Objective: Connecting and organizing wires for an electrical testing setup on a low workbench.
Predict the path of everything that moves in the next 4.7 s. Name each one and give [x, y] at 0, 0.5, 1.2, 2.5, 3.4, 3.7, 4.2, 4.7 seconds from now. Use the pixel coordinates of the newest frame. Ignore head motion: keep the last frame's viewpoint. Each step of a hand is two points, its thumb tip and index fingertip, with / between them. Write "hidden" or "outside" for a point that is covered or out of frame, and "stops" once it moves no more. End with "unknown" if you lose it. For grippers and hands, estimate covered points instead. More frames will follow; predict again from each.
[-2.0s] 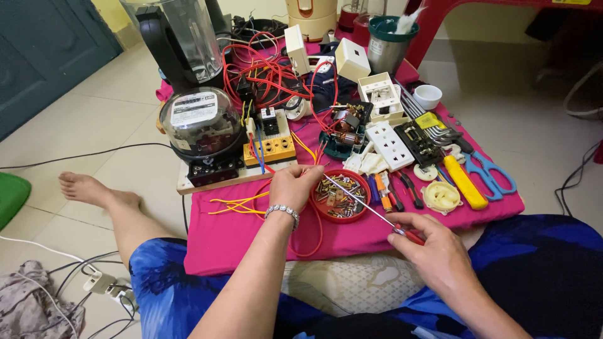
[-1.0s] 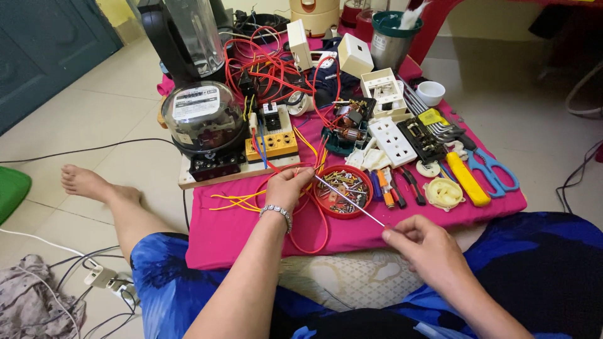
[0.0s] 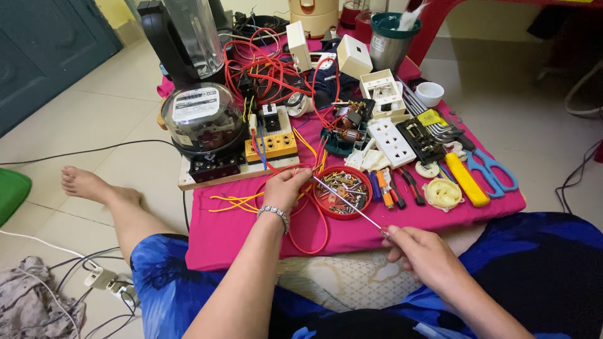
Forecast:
long red-handled screwdriver: [369, 219] [369, 221] [369, 217] [369, 216] [389, 191] stops
looped red wire: [320, 226] [321, 227] [321, 227] [322, 226] [320, 222] [314, 225] [311, 222] [248, 190]
left hand: [307, 172]/[308, 175] [306, 173]/[308, 176] [305, 172]/[307, 174] [306, 172]/[309, 174] [319, 173]/[318, 166] [337, 177]/[338, 167] [300, 170]/[305, 159] [309, 165]/[319, 153]
right hand: [393, 228]/[385, 247] [394, 229]/[385, 239] [390, 231]/[390, 244] [385, 234]/[380, 225] [410, 214]/[401, 205] [410, 203]/[403, 197] stops

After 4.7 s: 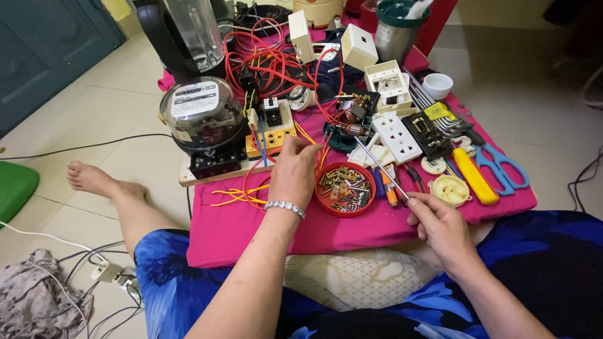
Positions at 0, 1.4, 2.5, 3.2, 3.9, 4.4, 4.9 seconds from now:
long red-handled screwdriver: [395, 183] [392, 184] [391, 186] [374, 147] [383, 143] [393, 138] [379, 131]
white two-pin plug: [253, 118] [252, 121] [301, 128] [327, 158] [345, 166] [352, 162] [352, 155]
looped red wire: [250, 184] [231, 209] [226, 211] [223, 205] [207, 163] [278, 172] [270, 184]
left hand: [311, 159]/[322, 146] [252, 153]/[249, 149] [277, 164]/[272, 168] [286, 172]/[285, 169] [275, 170]/[274, 138] [256, 152]/[263, 120] [210, 106]/[210, 105]
right hand: [414, 202]/[407, 197] [408, 204]/[404, 199] [407, 208]/[401, 200] [363, 165]/[363, 165] [350, 165]/[370, 157] [360, 166]/[379, 158] [364, 166]/[371, 159]

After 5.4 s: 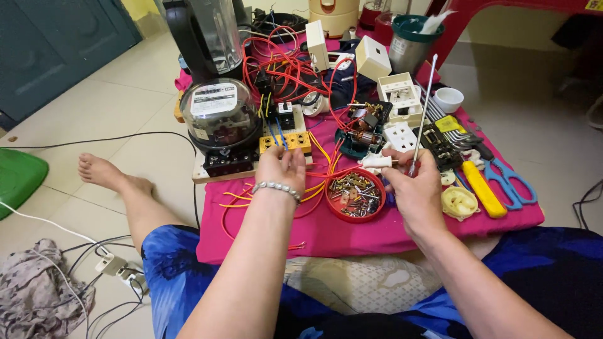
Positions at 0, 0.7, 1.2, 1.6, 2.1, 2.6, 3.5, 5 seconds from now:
long red-handled screwdriver: [419, 137] [397, 148] [382, 207] [378, 206] [381, 217] [377, 208] [379, 210] [391, 208]
white two-pin plug: [376, 161] [362, 169] [328, 157] [330, 157] [330, 159] [331, 158] [331, 159] [334, 164]
looped red wire: [231, 212] [245, 204] [239, 213] stops
left hand: [279, 147]/[280, 152] [357, 182]/[361, 165] [330, 167]/[325, 159] [334, 167]/[327, 158] [329, 170]/[325, 157] [328, 170]/[325, 157] [329, 171]/[325, 157] [331, 178]/[328, 162]
right hand: [384, 170]/[403, 161] [365, 172]/[381, 167] [393, 230]/[391, 208] [389, 230]/[385, 211] [392, 219]/[375, 214] [389, 220]/[376, 207] [393, 231]/[378, 207] [409, 224]/[401, 215]

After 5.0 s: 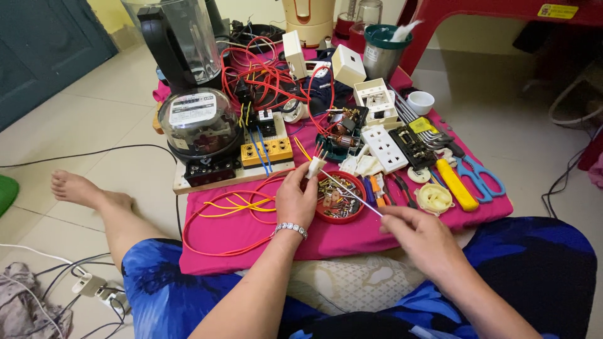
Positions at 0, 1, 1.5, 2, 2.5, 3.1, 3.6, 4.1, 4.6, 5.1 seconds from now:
long red-handled screwdriver: [371, 207] [376, 205] [378, 206] [384, 214] [385, 214] [390, 214] [391, 207] [390, 210] [386, 218] [387, 212]
white two-pin plug: [316, 167] [316, 167] [319, 168] [325, 173] [329, 177] [331, 180] [329, 174] [329, 173] [328, 181] [320, 165]
left hand: [313, 181]/[310, 165] [314, 179]/[311, 167] [317, 181]/[313, 169] [321, 182]/[318, 173] [323, 187]/[321, 176] [324, 187]/[324, 177] [323, 180]/[321, 176] [326, 180]/[323, 174] [320, 188]/[317, 182] [320, 172]/[312, 164]
right hand: [389, 222]/[381, 214] [386, 221]/[386, 209] [397, 223]/[391, 215] [400, 236]/[396, 223] [403, 240]/[398, 224] [408, 238]/[403, 220] [411, 232]/[405, 214] [407, 234]/[403, 217] [402, 239]/[397, 225] [405, 234]/[403, 220]

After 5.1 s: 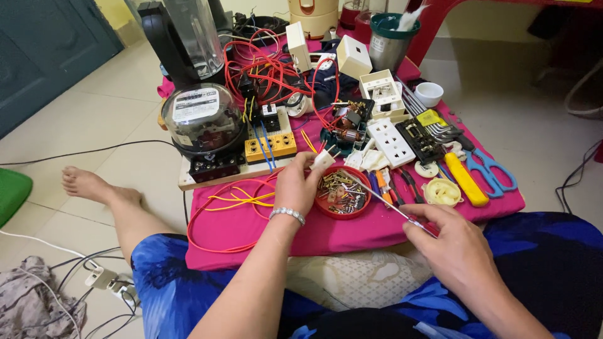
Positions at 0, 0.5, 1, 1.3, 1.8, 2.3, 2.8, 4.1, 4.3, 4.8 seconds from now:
long red-handled screwdriver: [392, 206] [371, 208] [375, 178] [376, 148] [375, 147] [372, 151] [374, 153] [361, 157] [367, 182] [362, 210]
white two-pin plug: [323, 160] [310, 157] [325, 156] [340, 160] [348, 167] [351, 164] [336, 164] [317, 157] [313, 154] [308, 156]
looped red wire: [230, 216] [229, 218] [227, 220] [230, 223] [231, 222] [233, 223] [233, 222] [232, 223] [227, 225] [226, 227]
white plug cover half: hidden hidden hidden hidden hidden hidden [349, 176] [354, 160] stops
left hand: [323, 167]/[314, 159] [310, 165]/[309, 157] [325, 166]/[324, 152] [338, 174]/[338, 156] [346, 186]/[346, 166] [345, 181]/[344, 170] [332, 169]/[336, 165] [316, 166]/[313, 157] [318, 169]/[309, 153] [310, 163]/[312, 157]
right hand: [410, 229]/[408, 214] [391, 226]/[376, 212] [379, 203]/[374, 206] [350, 170]/[365, 173] [348, 170]/[364, 171] [349, 178]/[363, 174] [353, 184]/[364, 174] [363, 181]/[365, 174] [381, 212]/[377, 192] [375, 234]/[367, 215]

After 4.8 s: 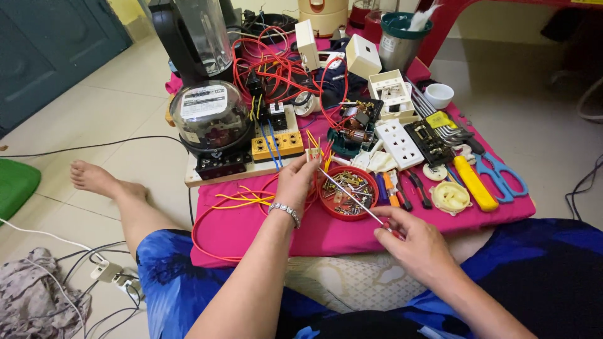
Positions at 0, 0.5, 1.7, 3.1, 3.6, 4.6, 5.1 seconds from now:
long red-handled screwdriver: [367, 210] [391, 151] [380, 140] stops
small orange screwdriver: [392, 191] [392, 191] [392, 191] [387, 182] [339, 181] hidden hidden
left hand: [316, 162]/[318, 155] [309, 153]/[307, 149] [317, 157]/[324, 160] [317, 155]/[325, 154] [314, 155]/[324, 154] [331, 158]/[337, 164] [323, 151]/[333, 158]
right hand: [380, 235]/[373, 216] [394, 169]/[400, 155] [398, 145]/[399, 132] [394, 186]/[389, 181] [349, 186]/[339, 178] [345, 188]/[329, 164] [338, 193]/[319, 171]

